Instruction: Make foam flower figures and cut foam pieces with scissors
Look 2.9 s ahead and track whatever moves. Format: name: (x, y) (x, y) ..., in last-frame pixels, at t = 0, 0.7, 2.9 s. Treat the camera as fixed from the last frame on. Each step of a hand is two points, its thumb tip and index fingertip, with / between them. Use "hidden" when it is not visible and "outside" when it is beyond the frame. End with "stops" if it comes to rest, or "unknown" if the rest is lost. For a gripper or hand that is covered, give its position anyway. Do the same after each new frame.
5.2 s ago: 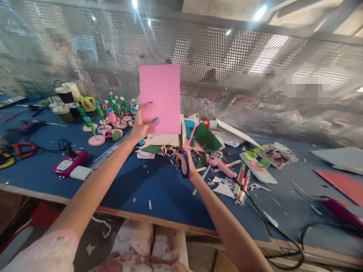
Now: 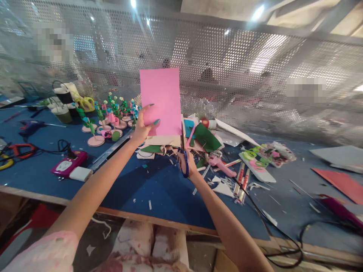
pink foam sheet: (161, 101) (161, 101) (166, 108)
left hand: (159, 122)/(150, 105) (159, 122)/(150, 106) (164, 127)/(156, 110)
right hand: (175, 152)/(175, 154) (175, 150)/(174, 153) (181, 150)/(182, 155)

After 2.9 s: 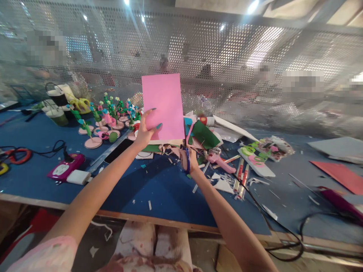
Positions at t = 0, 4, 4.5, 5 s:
pink foam sheet: (163, 107) (170, 115) stops
left hand: (161, 126)/(152, 109) (167, 132)/(159, 116) stops

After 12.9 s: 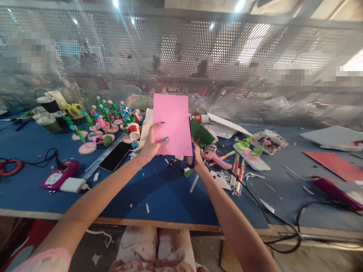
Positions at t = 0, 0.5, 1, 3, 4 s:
pink foam sheet: (172, 125) (169, 119) (166, 120) (147, 106) (151, 100)
blue-handled scissors: hidden hidden (195, 140) (186, 145) (180, 152)
left hand: (168, 139)/(162, 124) (163, 135)/(156, 120) (155, 136)/(152, 121) (145, 126)/(140, 117) (153, 126)/(143, 109)

